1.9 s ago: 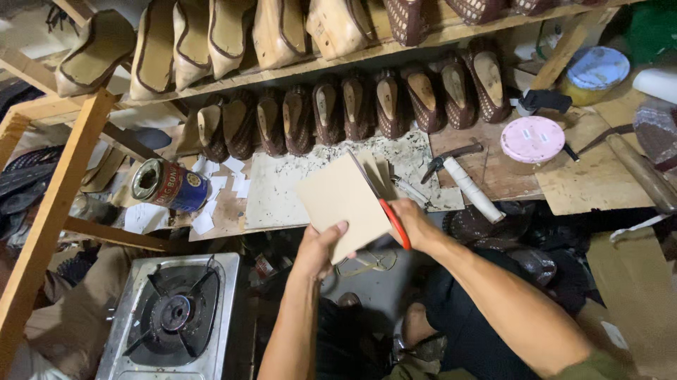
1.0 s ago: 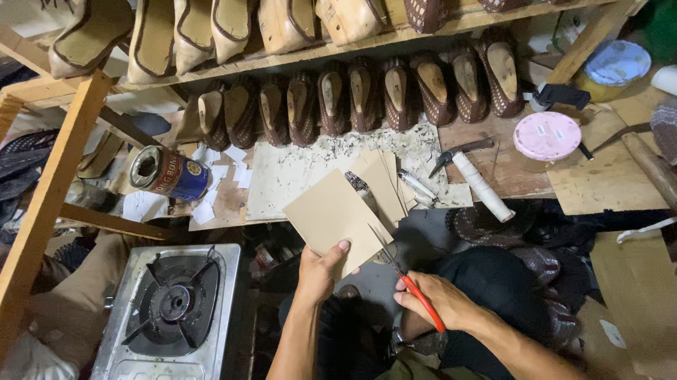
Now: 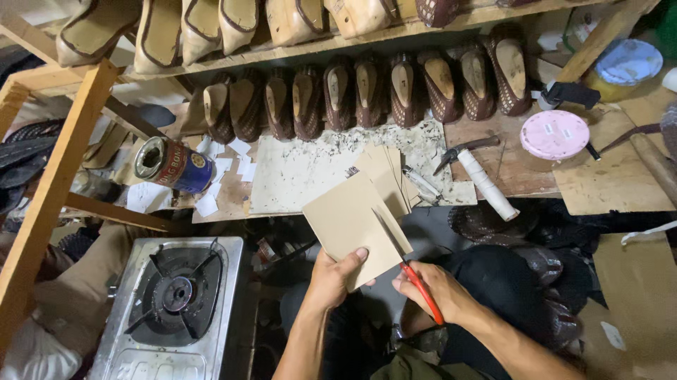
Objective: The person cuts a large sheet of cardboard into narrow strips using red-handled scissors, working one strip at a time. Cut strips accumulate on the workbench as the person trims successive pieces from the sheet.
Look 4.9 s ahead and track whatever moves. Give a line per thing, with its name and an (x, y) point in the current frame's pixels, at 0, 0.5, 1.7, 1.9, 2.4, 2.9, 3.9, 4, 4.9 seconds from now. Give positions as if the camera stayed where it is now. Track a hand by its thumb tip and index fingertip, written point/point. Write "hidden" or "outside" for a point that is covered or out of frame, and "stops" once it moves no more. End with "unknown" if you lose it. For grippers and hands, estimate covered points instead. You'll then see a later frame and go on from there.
red-handled scissors: (408, 271) (411, 280) (396, 205) (404, 229) (408, 275) (413, 284) (405, 282) (405, 283) (414, 280)
small beige cardboard piece: (355, 228) (358, 242) (358, 200) (333, 206) (347, 216) (350, 223) (352, 236) (352, 237) (360, 244)
left hand: (362, 250)/(364, 238) (341, 246)/(340, 226) (348, 199)/(347, 181) (329, 208)/(323, 191) (342, 220)/(336, 204) (345, 226)/(340, 209) (346, 239)/(338, 221) (347, 239)/(339, 221) (357, 243)/(351, 226)
right hand: (397, 284)/(406, 287) (402, 299)/(421, 309) (385, 219)/(390, 217) (393, 244)/(409, 252) (401, 292)/(406, 286) (404, 299)/(422, 306) (396, 298)/(415, 305) (397, 297)/(418, 305) (410, 298)/(421, 308)

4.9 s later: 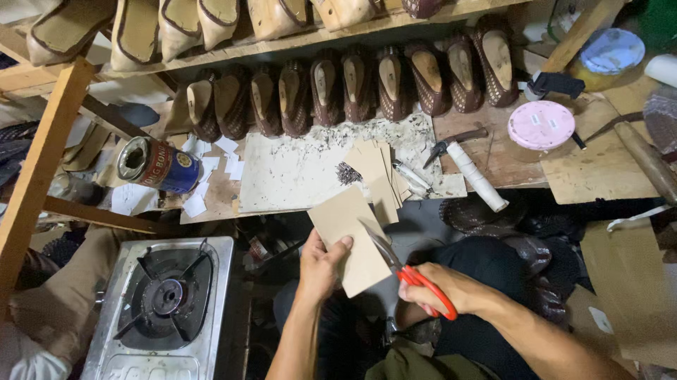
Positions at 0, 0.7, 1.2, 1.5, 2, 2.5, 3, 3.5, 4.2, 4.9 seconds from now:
red-handled scissors: (406, 274) (401, 248) (389, 194) (407, 226) (407, 276) (410, 283) (409, 287) (407, 282) (411, 278) (393, 202)
small beige cardboard piece: (351, 240) (363, 230) (358, 188) (354, 220) (333, 213) (351, 218) (350, 224) (363, 237) (376, 257) (363, 190)
left hand: (348, 239)/(342, 222) (361, 227)/(354, 207) (358, 186)/(352, 167) (356, 221)/(350, 201) (347, 235)/(341, 221) (361, 243)/(355, 221) (362, 248)/(355, 225) (373, 263)/(368, 236) (371, 248)/(373, 227) (358, 182)/(360, 164)
right hand: (403, 292)/(414, 302) (391, 264)/(393, 260) (380, 208)/(380, 206) (394, 234)/(401, 249) (399, 293)/(405, 292) (403, 301)/(407, 292) (401, 303)/(420, 308) (399, 300)/(417, 307) (402, 294)/(416, 305) (381, 215)/(384, 212)

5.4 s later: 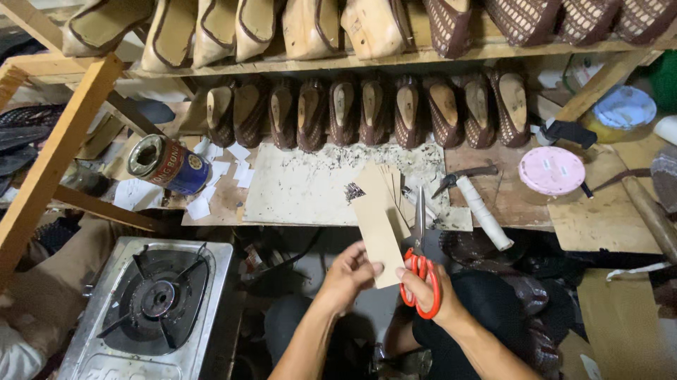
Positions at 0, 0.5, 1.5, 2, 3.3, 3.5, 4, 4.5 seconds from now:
red-handled scissors: (419, 261) (406, 308) (411, 315) (407, 310) (407, 275) (405, 245) (418, 279) (442, 279)
small beige cardboard piece: (379, 239) (364, 230) (371, 238) (379, 254) (386, 257) (386, 230) (372, 266) (367, 294)
left hand: (379, 267)/(380, 246) (368, 262)/(368, 241) (376, 268)/(376, 245) (377, 270)/(367, 235) (384, 244)/(381, 216) (380, 217)/(380, 190) (358, 248)/(360, 248) (366, 319)/(368, 309)
right hand: (400, 271)/(405, 285) (395, 325)/(402, 320) (401, 330)/(419, 341) (395, 322)/(403, 321) (401, 286)/(388, 271) (400, 258)/(384, 241) (404, 292)/(409, 302) (420, 283)/(424, 296)

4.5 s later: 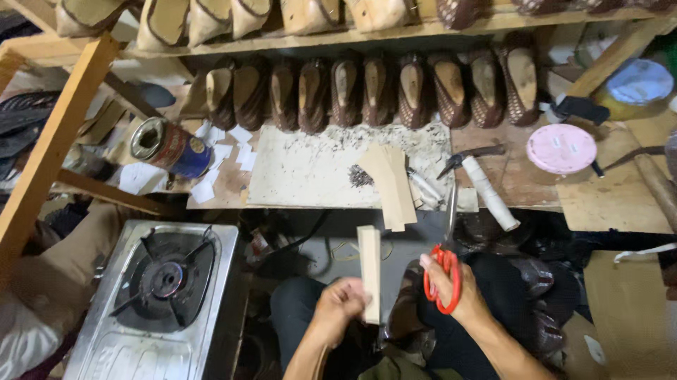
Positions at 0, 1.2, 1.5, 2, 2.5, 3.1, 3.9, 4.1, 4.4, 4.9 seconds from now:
red-handled scissors: (445, 259) (398, 318) (400, 321) (400, 323) (396, 314) (391, 323) (401, 324) (408, 329) (436, 290) (435, 226)
small beige cardboard piece: (369, 273) (346, 241) (345, 243) (342, 247) (356, 259) (356, 275) (375, 301) (367, 292) (395, 256) (389, 193)
left hand: (368, 298)/(371, 288) (357, 268)/(348, 246) (356, 271)/(348, 248) (348, 266)/(330, 236) (361, 278)/(343, 245) (348, 267)/(345, 245) (367, 291)/(358, 264) (360, 283)/(353, 262) (371, 260)/(366, 237) (391, 219)/(373, 209)
right hand: (423, 263)/(427, 276) (388, 337)/(396, 336) (389, 337)/(396, 337) (390, 337)/(406, 341) (383, 324)/(397, 328) (382, 337)/(393, 341) (394, 335)/(395, 342) (394, 336)/(395, 350) (415, 298)/(413, 305) (413, 232)/(420, 240)

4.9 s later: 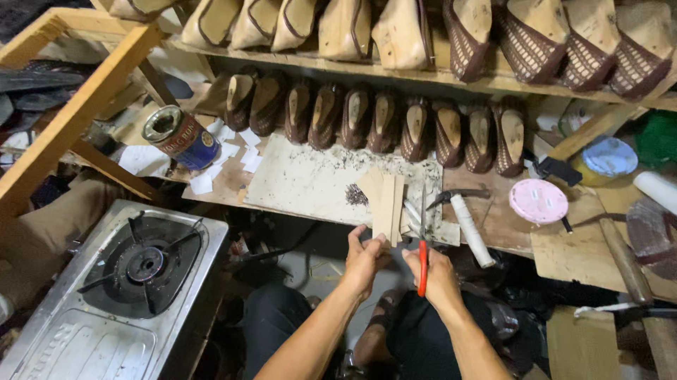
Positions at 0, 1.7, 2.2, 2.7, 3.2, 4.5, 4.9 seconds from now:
red-handled scissors: (423, 247) hidden (491, 360) outside (652, 354) outside (435, 366)
stack of cardboard strips: (382, 202) (251, 159) (252, 166) stops
long beige cardboard sheet: (583, 344) (583, 344) (583, 344) (583, 344) (583, 344) (408, 316) (369, 301)
left hand: (384, 234)/(367, 224) (241, 173)/(231, 164) (411, 246)/(393, 227) (488, 304)/(477, 286) (345, 280)/(334, 262) outside/(395, 360) (323, 364)/(331, 342)

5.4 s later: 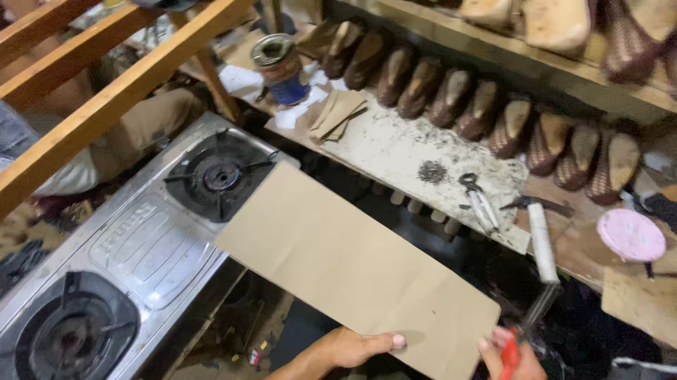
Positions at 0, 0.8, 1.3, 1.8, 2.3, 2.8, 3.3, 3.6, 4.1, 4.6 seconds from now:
red-handled scissors: (518, 338) (462, 319) (485, 284) (486, 282) (486, 278) (484, 275) (481, 265) (486, 265) (500, 248) (510, 211)
long beige cardboard sheet: (358, 274) (321, 204) (357, 182) (358, 182) (352, 182) (336, 190) (332, 195) (324, 187) (348, 187) (363, 168)
left hand: (396, 335)/(402, 316) (399, 227)/(394, 211) (425, 215)/(418, 200) (426, 217)/(420, 207) (428, 216)/(420, 200) (420, 224)/(420, 220) (417, 226)/(416, 221) (413, 219)/(414, 220) (423, 221)/(422, 207) (437, 197)/(438, 189)
right hand: (473, 322)/(493, 312) (450, 339)/(448, 330) (473, 298)/(472, 290) (472, 291)/(474, 293) (473, 289)/(475, 293) (470, 281)/(469, 290) (464, 268)/(468, 283) (476, 277)/(472, 287) (484, 248)/(476, 257) (492, 206)/(487, 226)

